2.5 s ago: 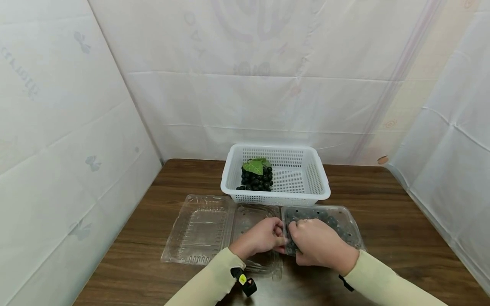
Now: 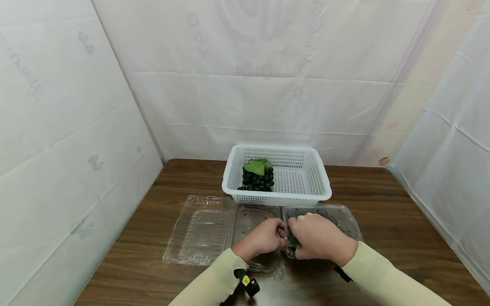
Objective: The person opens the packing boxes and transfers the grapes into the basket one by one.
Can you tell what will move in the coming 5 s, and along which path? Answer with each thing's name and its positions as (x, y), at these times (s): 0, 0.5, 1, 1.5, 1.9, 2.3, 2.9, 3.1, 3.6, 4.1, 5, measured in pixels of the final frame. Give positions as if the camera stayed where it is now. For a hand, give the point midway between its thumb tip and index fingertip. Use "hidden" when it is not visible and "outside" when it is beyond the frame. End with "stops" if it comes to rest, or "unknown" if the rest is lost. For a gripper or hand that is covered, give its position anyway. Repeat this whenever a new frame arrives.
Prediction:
right hand: (295, 243) (295, 243) (294, 246) (296, 242) (298, 243) (307, 242) (324, 244) (331, 245) (341, 245) stops

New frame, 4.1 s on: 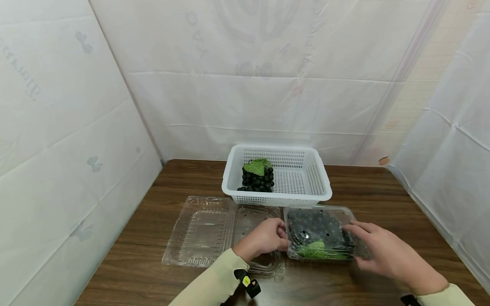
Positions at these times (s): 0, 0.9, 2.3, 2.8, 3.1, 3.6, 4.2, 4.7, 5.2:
clear plastic clamshell box of grapes: (322, 234) (323, 234) (323, 234) (325, 234) (326, 234) (328, 233) (343, 236) (358, 238) (364, 240)
bunch of dark grapes with green leaf: (305, 230) (305, 231) (306, 235) (306, 236) (306, 235) (308, 232) (322, 237) (335, 241) (339, 241)
left hand: (284, 238) (284, 238) (284, 238) (284, 240) (285, 240) (286, 240) (301, 245) (313, 248) (313, 242)
right hand: (343, 244) (341, 242) (344, 238) (348, 225) (345, 214) (343, 210) (364, 202) (379, 194) (392, 189)

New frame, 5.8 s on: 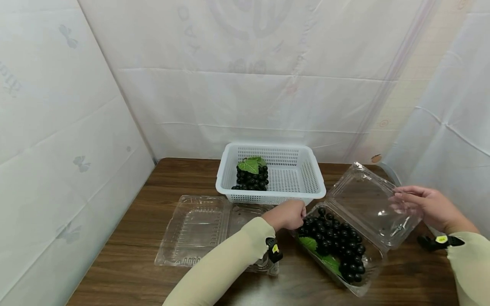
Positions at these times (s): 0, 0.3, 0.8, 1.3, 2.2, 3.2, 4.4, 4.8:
clear plastic clamshell box of grapes: (349, 234) (345, 236) (341, 241) (337, 241) (331, 242) (323, 243) stops
bunch of dark grapes with green leaf: (319, 229) (313, 230) (310, 230) (308, 228) (307, 226) (302, 221) (298, 220) (296, 219)
left hand: (293, 217) (289, 213) (286, 215) (282, 211) (285, 241) (278, 230) (275, 228) (275, 228)
right hand: (391, 196) (390, 206) (385, 218) (382, 233) (346, 232) (327, 234) (301, 220) (297, 222)

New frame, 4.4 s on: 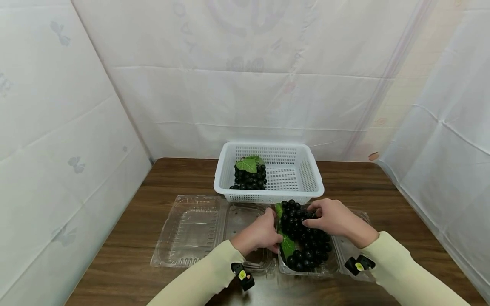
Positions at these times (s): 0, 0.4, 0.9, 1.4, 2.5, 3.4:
right hand: (300, 219) (296, 221) (292, 221) (293, 223) (292, 226) (291, 227)

